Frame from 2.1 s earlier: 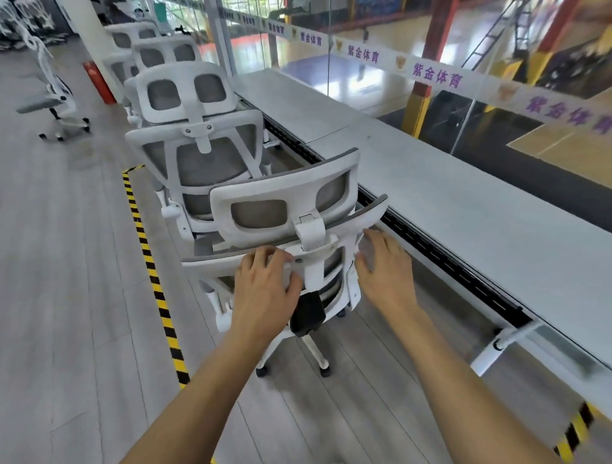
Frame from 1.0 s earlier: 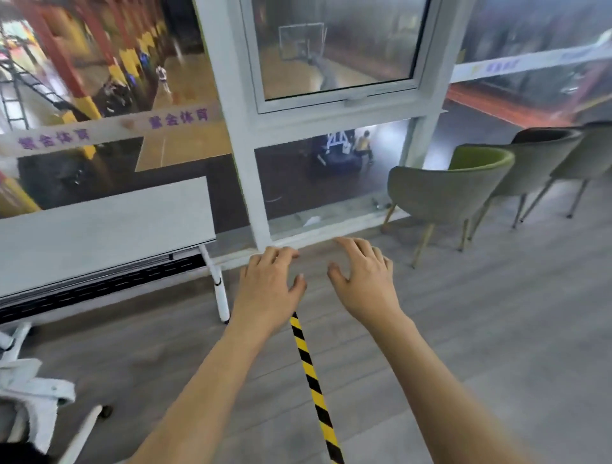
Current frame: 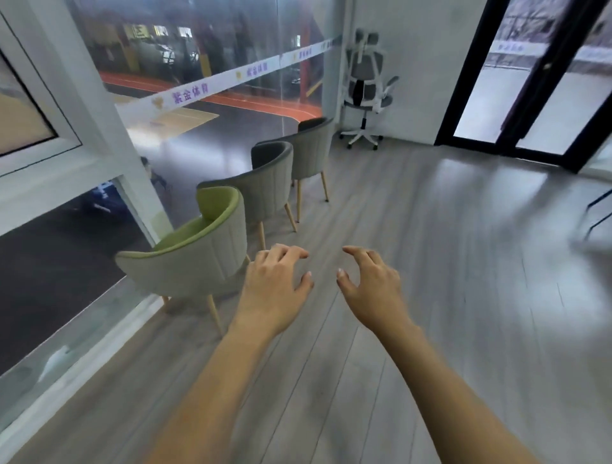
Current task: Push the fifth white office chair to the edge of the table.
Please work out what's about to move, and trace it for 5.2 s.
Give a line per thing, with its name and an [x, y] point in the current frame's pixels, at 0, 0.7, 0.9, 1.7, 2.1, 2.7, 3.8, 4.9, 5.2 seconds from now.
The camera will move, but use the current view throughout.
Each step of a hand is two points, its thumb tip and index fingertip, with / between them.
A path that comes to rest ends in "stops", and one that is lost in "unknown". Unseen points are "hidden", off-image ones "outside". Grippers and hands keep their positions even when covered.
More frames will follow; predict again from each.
white office chair with gray mesh: [365, 86] [365, 86] [365, 86] [365, 86] [365, 86] [365, 86] [361, 88] [395, 101] [408, 107]
left hand: [315, 263]/[313, 245] [399, 127]/[397, 120] [399, 113]/[397, 107] [400, 73]/[399, 67] [393, 56]/[393, 52] [373, 42]/[373, 41] [357, 40]/[355, 40] [381, 48]/[383, 48] [398, 52]/[401, 52]
right hand: [342, 263]/[348, 241] [410, 129]/[412, 126] [408, 114]/[410, 111] [407, 76]/[408, 75] [399, 58]/[399, 58] [381, 48]/[381, 48] [369, 45]/[374, 48] [387, 52]/[392, 56] [399, 56]/[404, 60]

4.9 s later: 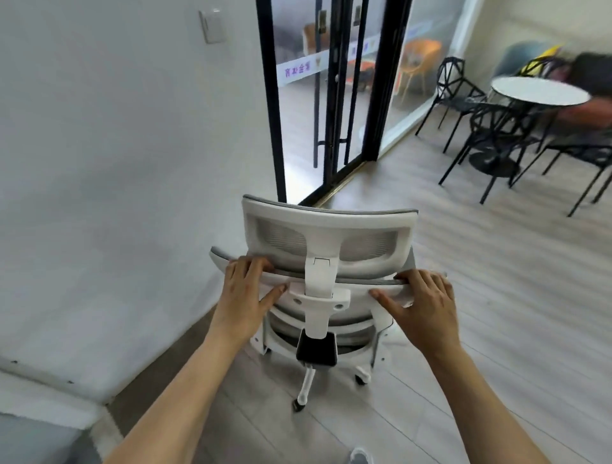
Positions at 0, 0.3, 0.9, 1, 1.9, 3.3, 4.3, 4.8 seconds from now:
white office chair with gray mesh: [323, 301] [395, 291] [565, 306] [608, 311] outside hidden hidden hidden
left hand: [286, 285]/[271, 272] [396, 256]/[383, 239] [604, 246]/[597, 228] outside outside unknown
right hand: [375, 294]/[397, 282] [489, 283]/[511, 281] outside outside outside unknown

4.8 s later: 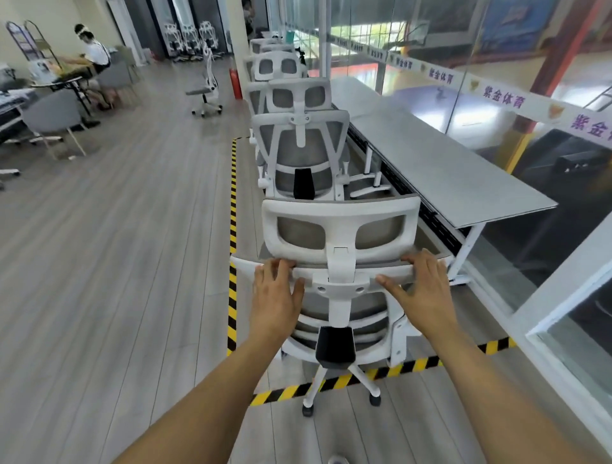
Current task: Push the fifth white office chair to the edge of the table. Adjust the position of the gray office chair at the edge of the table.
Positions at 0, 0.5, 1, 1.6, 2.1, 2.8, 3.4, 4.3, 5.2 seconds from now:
white office chair with gray mesh: [338, 297] [343, 233] [334, 230] [334, 230] [334, 230] hidden hidden hidden hidden
left hand: [301, 279]/[293, 264] [315, 216]/[307, 193] [291, 214]/[291, 202] [176, 204]/[179, 195] [151, 153]/[153, 147] [144, 112]/[145, 107] [169, 93]/[171, 89] [194, 68]/[196, 66] [231, 54]/[233, 52]
right hand: [381, 278]/[402, 262] [374, 200]/[393, 189] [347, 185]/[350, 181] [214, 190]/[217, 177] [179, 154]/[180, 145] [165, 116]/[166, 110] [183, 99]/[186, 94] [206, 72]/[209, 69] [242, 58]/[246, 57]

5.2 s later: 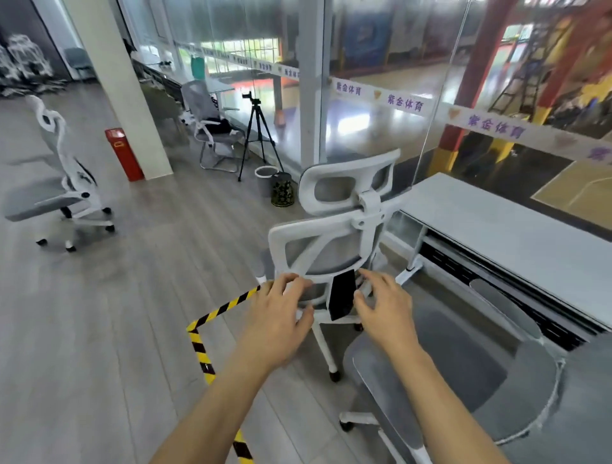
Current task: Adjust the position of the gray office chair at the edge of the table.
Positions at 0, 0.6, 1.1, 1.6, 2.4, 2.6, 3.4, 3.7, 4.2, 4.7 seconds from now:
white office chair with gray mesh: [325, 258] [330, 246] [328, 255] [309, 271] [324, 247] [329, 238] [353, 238] [354, 240] [355, 245] [357, 247]
left hand: [311, 302]/[312, 279] [316, 236]/[309, 218] [299, 244]/[297, 215] [239, 207]/[243, 205] [263, 170]/[268, 168] [279, 168]/[283, 160] [303, 158]/[300, 151] [303, 157]/[301, 150] [302, 159]/[301, 151] [290, 181]/[297, 174]
right hand: [359, 290]/[359, 270] [381, 210]/[386, 196] [375, 199]/[376, 200] [314, 222]/[323, 229] [307, 193]/[324, 202] [312, 188]/[331, 192] [333, 175]/[355, 178] [332, 174]/[354, 176] [332, 174]/[354, 178] [329, 189]/[346, 182]

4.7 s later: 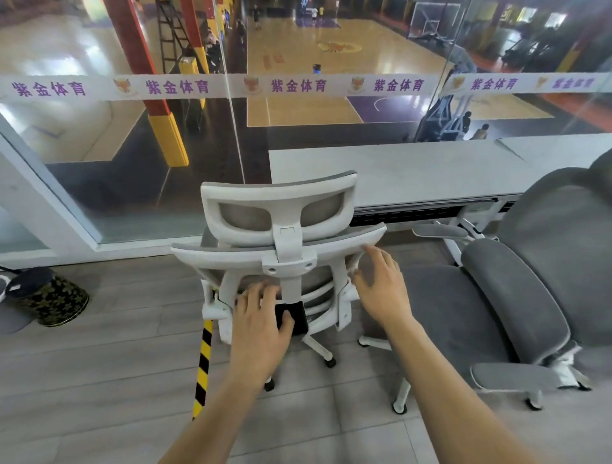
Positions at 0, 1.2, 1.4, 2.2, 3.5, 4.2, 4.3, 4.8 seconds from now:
white office chair with gray mesh: [516, 292] [516, 292] [516, 292] [503, 281] [487, 291] [455, 272] [446, 267] [437, 266]
left hand: [287, 314]/[281, 294] outside outside outside outside/[599, 287] [543, 246]/[513, 229] [538, 244]/[508, 225] [539, 245]/[498, 226]
right hand: [360, 274]/[366, 247] outside outside outside outside outside/[607, 231] outside/[601, 228] [611, 233]/[601, 220]

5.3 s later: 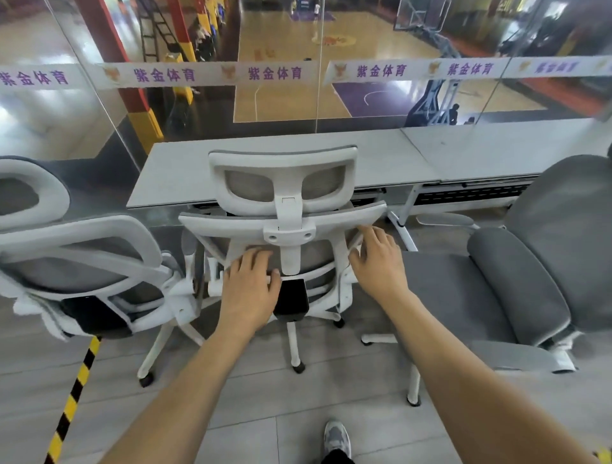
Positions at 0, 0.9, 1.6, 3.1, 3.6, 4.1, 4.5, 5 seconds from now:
white office chair with tilted headrest: [526, 282] [526, 282] [526, 282] [532, 300] [527, 290] [490, 264] [465, 252] [460, 245]
left hand: [274, 273]/[268, 258] [607, 334]/[593, 311] outside outside outside [580, 243]/[551, 229] [535, 213]/[504, 204] [536, 219]/[509, 200]
right hand: [355, 251]/[358, 228] outside outside outside outside outside outside outside

